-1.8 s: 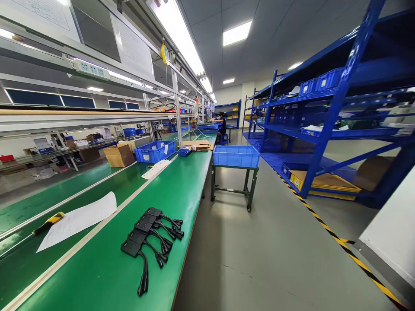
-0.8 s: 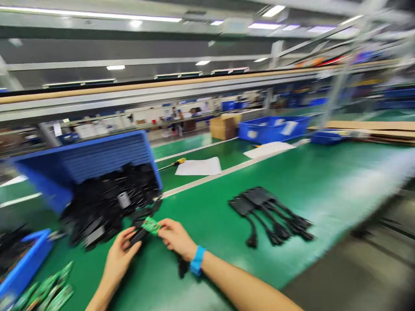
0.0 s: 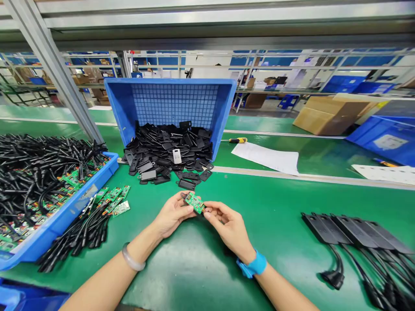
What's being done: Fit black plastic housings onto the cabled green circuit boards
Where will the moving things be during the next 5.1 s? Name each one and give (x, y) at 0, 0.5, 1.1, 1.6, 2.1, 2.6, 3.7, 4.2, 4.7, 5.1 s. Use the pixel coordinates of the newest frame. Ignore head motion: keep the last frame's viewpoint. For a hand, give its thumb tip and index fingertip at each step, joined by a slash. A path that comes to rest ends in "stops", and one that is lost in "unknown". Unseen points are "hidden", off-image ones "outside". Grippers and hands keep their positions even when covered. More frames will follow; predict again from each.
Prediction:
green circuit board with cables: (195, 203) (192, 204) (189, 205) (189, 207) (190, 207) (188, 205) (194, 213) stops
black plastic housing base: (189, 200) (188, 202) (187, 204) (187, 204) (188, 204) (187, 203) (193, 212) stops
left hand: (196, 208)/(194, 194) (193, 200)/(191, 193) (193, 199)/(190, 195) (192, 198)/(190, 196) (191, 198)/(189, 196) (190, 198)/(187, 197) (201, 215)/(203, 221) stops
right hand: (205, 213)/(202, 205) (204, 213)/(196, 204) (200, 214)/(194, 209) (197, 214)/(196, 212) (194, 217)/(197, 230) (193, 211)/(194, 224) (202, 211)/(198, 211) stops

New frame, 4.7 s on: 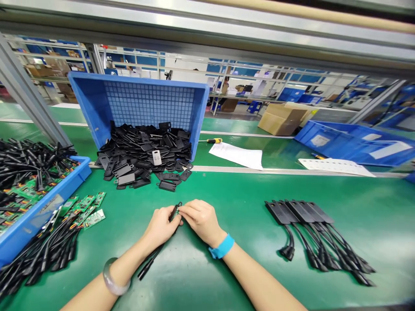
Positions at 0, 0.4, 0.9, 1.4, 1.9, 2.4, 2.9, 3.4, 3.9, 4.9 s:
green circuit board with cables: (175, 213) (175, 213) (174, 212) (172, 211) (169, 205) (168, 202) (168, 202) (173, 212) (174, 213) (213, 191)
black plastic housing base: (174, 213) (174, 212) (173, 212) (172, 212) (169, 205) (168, 201) (168, 201) (174, 207) (175, 209) (213, 190)
black plastic housing cover: (185, 175) (185, 175) (185, 175) (185, 175) (185, 175) (190, 182) (191, 190) (175, 205) (176, 207) (213, 190)
left hand: (181, 214)/(183, 221) (181, 214)/(182, 222) (181, 214)/(181, 221) (180, 206)/(177, 209) (178, 209)/(176, 201) (178, 211)/(174, 198) (179, 210)/(175, 197) (185, 224)/(184, 205) (186, 220)/(184, 207) (126, 203)/(133, 190)
right hand: (180, 210)/(177, 211) (180, 211)/(178, 211) (180, 208)/(179, 210) (194, 188)/(192, 192) (196, 169)/(199, 169) (193, 183)/(187, 183) (193, 186)/(189, 180) (180, 200)/(180, 195) (181, 195)/(178, 204) (194, 199)/(191, 191)

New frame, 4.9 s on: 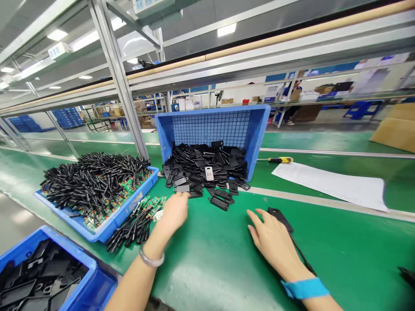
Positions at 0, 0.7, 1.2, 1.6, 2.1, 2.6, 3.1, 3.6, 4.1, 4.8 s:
green circuit board with cables: hidden (224, 208) (226, 211) (227, 214) (224, 218) (221, 218) (221, 216) (226, 227) (227, 227) (223, 225)
black plastic housing base: hidden hidden (218, 210) (221, 210) (222, 215) (219, 215) (219, 214) (226, 225) stops
left hand: (185, 207)/(190, 198) (211, 209)/(213, 206) (220, 215)/(222, 208) (228, 220)/(225, 202) (228, 212)/(226, 209) (227, 211)/(221, 208) (226, 211)/(222, 208) (236, 225)/(234, 225) (233, 234)/(237, 236) (232, 223)/(231, 223)
right hand: (253, 222)/(249, 212) (235, 222)/(224, 215) unknown

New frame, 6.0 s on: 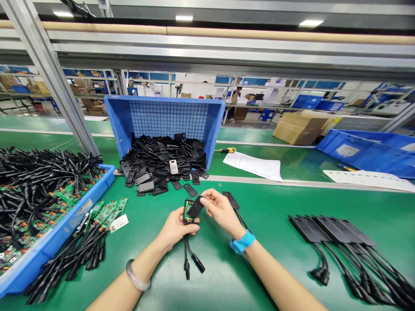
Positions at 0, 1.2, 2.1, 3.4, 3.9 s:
green circuit board with cables: (189, 213) (199, 213) (232, 201) (238, 201) (238, 201)
black plastic housing base: (189, 213) (198, 209) (231, 200) (237, 200) (237, 200)
black plastic housing cover: (196, 207) (195, 208) (230, 199) (237, 199) (237, 199)
black plastic housing base: hidden hidden hidden (159, 181) (178, 207)
left hand: (204, 226)/(196, 213) (208, 230)/(191, 199) (187, 242)/(190, 220) (158, 188)/(159, 177) (182, 213)/(185, 200)
right hand: (201, 197)/(201, 197) (193, 212)/(195, 196) (228, 202)/(241, 203) (200, 209)/(193, 203) (201, 219)/(190, 216)

